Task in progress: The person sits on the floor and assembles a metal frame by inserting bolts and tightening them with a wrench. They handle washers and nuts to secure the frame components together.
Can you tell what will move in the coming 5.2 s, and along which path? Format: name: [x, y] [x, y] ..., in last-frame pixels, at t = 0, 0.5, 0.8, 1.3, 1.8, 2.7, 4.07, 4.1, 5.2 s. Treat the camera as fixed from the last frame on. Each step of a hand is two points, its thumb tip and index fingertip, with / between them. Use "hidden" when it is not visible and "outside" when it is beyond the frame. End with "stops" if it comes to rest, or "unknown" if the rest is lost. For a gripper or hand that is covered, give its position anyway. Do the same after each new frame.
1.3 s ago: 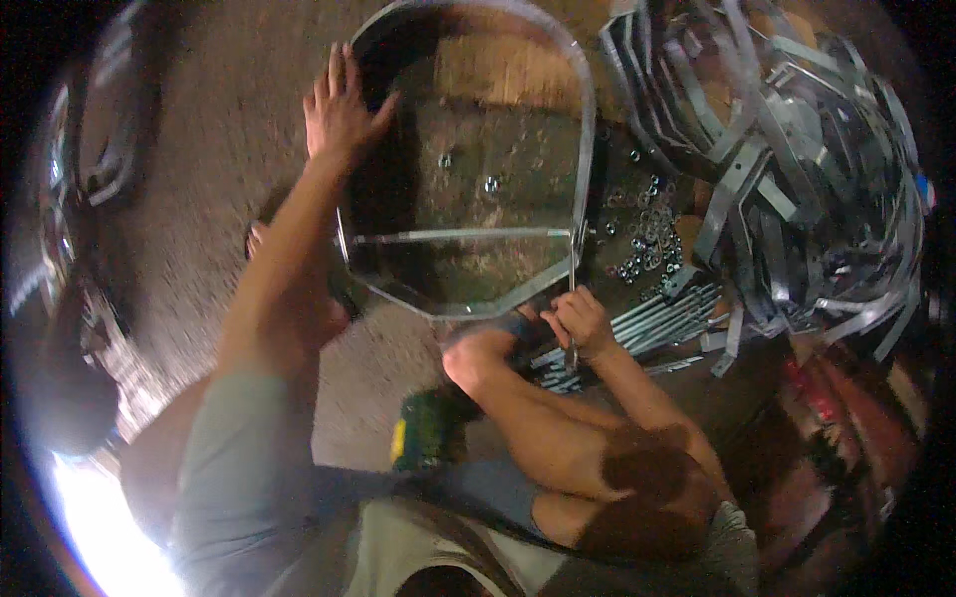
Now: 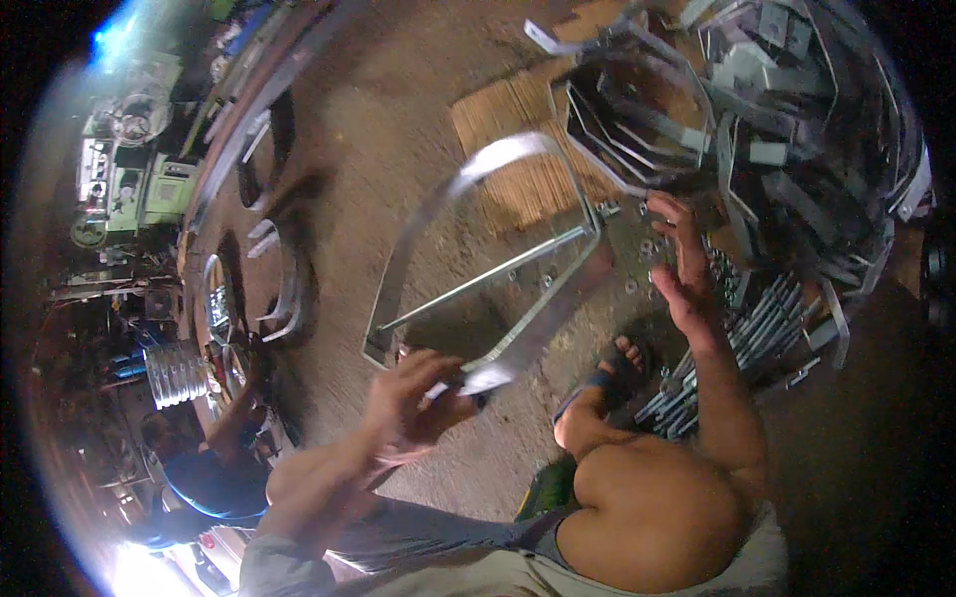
U-shaped metal frame with cross bolt: [490, 269] [409, 232] [367, 219] [403, 237] [483, 304] [500, 254] [298, 325] [288, 326] [155, 245]
left hand: [475, 399]/[467, 366] [329, 300]/[302, 279] [287, 275]/[272, 262] [349, 307]/[327, 305] [501, 434]/[506, 421] [533, 406]/[528, 361] [313, 342]/[312, 330] [311, 351]/[312, 339] [92, 290]/[101, 302]
right hand: [635, 281]/[653, 206] [501, 188]/[492, 132] [440, 164]/[444, 149] [488, 176]/[492, 156] [606, 283]/[598, 292] [561, 260]/[585, 225] [403, 233]/[378, 192] [373, 238]/[354, 191] [253, 194]/[264, 195]

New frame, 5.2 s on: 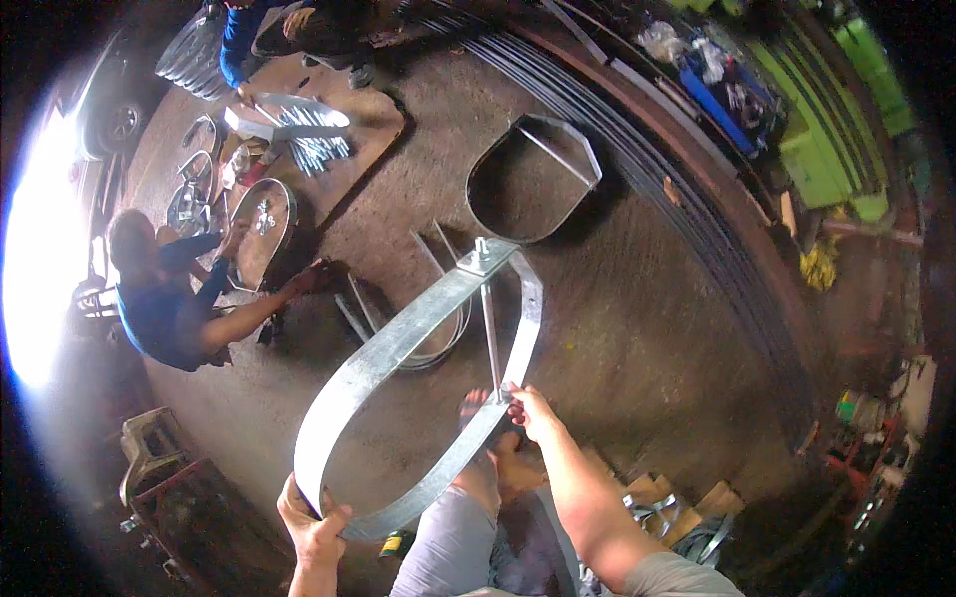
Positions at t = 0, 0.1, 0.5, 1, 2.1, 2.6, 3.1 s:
U-shaped metal frame with cross bolt: [421, 391] [436, 361] [488, 234] [528, 190] [524, 180] stops
left hand: [345, 506]/[325, 480] [351, 470]/[332, 442] [391, 283]/[383, 272] [435, 220]/[436, 212] [443, 197]/[442, 194] [450, 198]/[446, 193] [460, 215]/[438, 214]
right hand: [509, 383]/[510, 387] [529, 360]/[524, 361] [577, 263]/[572, 267] [617, 222]/[620, 231] [596, 207]/[606, 212] [599, 208]/[605, 211] [635, 256]/[646, 251]

